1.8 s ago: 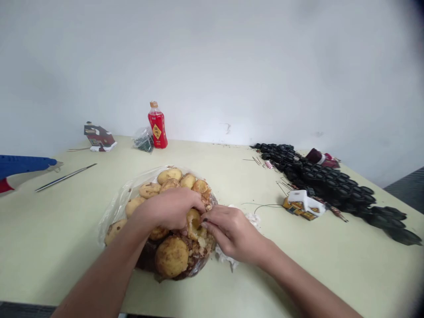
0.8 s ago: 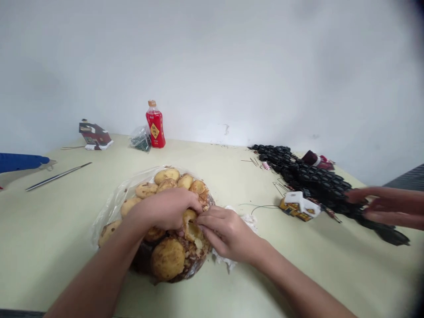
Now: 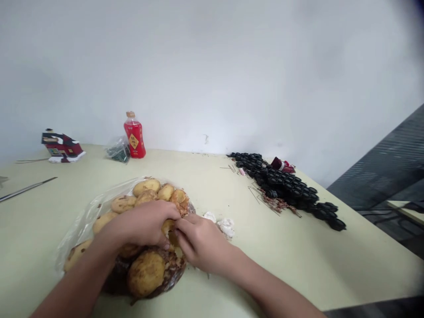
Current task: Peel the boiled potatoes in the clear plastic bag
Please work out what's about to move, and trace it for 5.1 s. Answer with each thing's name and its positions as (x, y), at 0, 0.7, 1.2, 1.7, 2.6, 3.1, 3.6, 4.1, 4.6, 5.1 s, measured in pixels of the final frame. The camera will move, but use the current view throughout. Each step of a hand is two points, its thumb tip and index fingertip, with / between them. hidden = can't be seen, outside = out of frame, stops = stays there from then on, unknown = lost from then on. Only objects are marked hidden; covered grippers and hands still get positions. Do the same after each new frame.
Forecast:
hollowed yellow potato: (170, 231) (173, 232) (174, 232) (175, 233) (175, 233) (177, 233) (177, 237) stops
small thin dark knife: (176, 230) (177, 233) (177, 233) (181, 232) hidden hidden (180, 238) (177, 241) (180, 248) (182, 244)
left hand: (166, 250)/(174, 234) (164, 252)/(178, 233) (167, 252)/(183, 230) unknown
right hand: (179, 236)/(178, 239) (183, 233)/(178, 242) (190, 234)/(181, 245) (194, 237)/(184, 243) (184, 234)/(176, 245) (188, 236)/(180, 249) (193, 237)/(185, 253) (195, 238)/(184, 249) (194, 247)/(187, 262) (200, 247)/(186, 251)

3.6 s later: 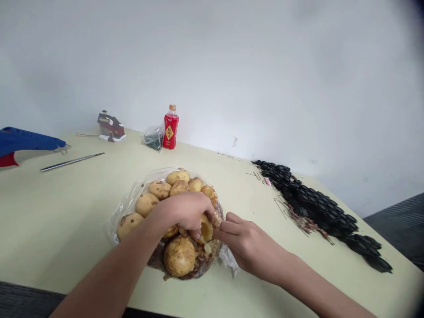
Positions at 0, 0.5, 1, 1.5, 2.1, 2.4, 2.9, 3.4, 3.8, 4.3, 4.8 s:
small thin dark knife: (214, 230) (211, 232) (214, 239) (215, 236) (214, 233) (213, 233) (211, 241) (211, 247) (211, 245) (211, 236) (211, 233)
right hand: (228, 232)/(217, 245) (230, 234)/(217, 241) (229, 242)/(219, 254) (234, 244)/(219, 243) (226, 246)/(216, 249) (230, 250)/(218, 254) (228, 265)/(216, 260) (217, 254)/(209, 263) (222, 253)/(214, 259) (226, 245)/(219, 251) (223, 244)/(215, 254)

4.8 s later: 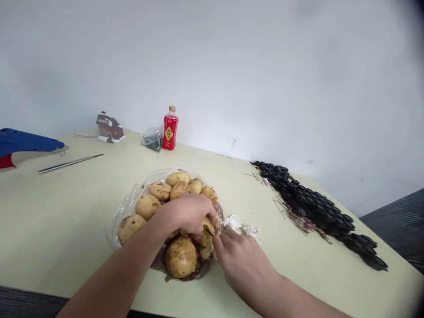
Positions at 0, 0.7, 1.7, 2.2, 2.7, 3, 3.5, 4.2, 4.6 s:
small thin dark knife: (212, 234) (210, 228) (212, 232) (213, 229) (207, 227) (211, 227) (206, 227) (212, 228) (207, 227)
right hand: (224, 245)/(216, 255) (224, 240)/(217, 245) (213, 232)/(210, 240) (215, 231)/(210, 242) (215, 230)/(208, 237) (215, 231)/(213, 242) (213, 230)/(212, 242) (219, 232)/(219, 246) (218, 235)/(212, 244)

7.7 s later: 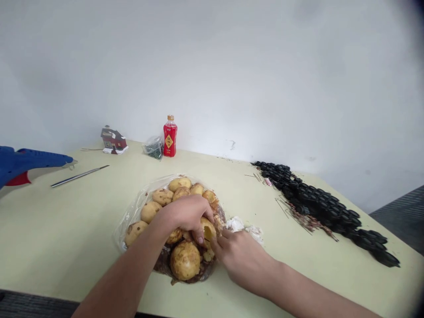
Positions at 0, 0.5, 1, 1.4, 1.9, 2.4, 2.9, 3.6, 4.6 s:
left hand: (198, 244)/(214, 224) (198, 243)/(214, 225) (198, 244)/(213, 225) (197, 243)/(213, 225) (193, 241)/(212, 221) (192, 241)/(214, 224) (191, 239)/(213, 222) (193, 242)/(213, 224) (193, 243)/(211, 227)
right hand: (223, 251)/(219, 254) (221, 239)/(217, 243) (228, 250)/(223, 253) (219, 250)/(218, 255) (216, 246)/(214, 250) unknown

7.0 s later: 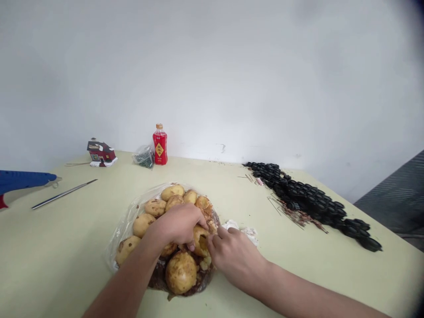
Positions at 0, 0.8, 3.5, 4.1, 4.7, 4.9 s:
left hand: (189, 254)/(209, 231) (188, 251)/(209, 231) (188, 249)/(206, 232) (187, 248)/(206, 232) (189, 251)/(202, 235) (190, 252)/(201, 237)
right hand: (220, 251)/(217, 255) (218, 249)/(218, 254) (212, 249)/(210, 246) (214, 250)/(217, 253) (212, 235)/(214, 239) (210, 237)/(210, 243)

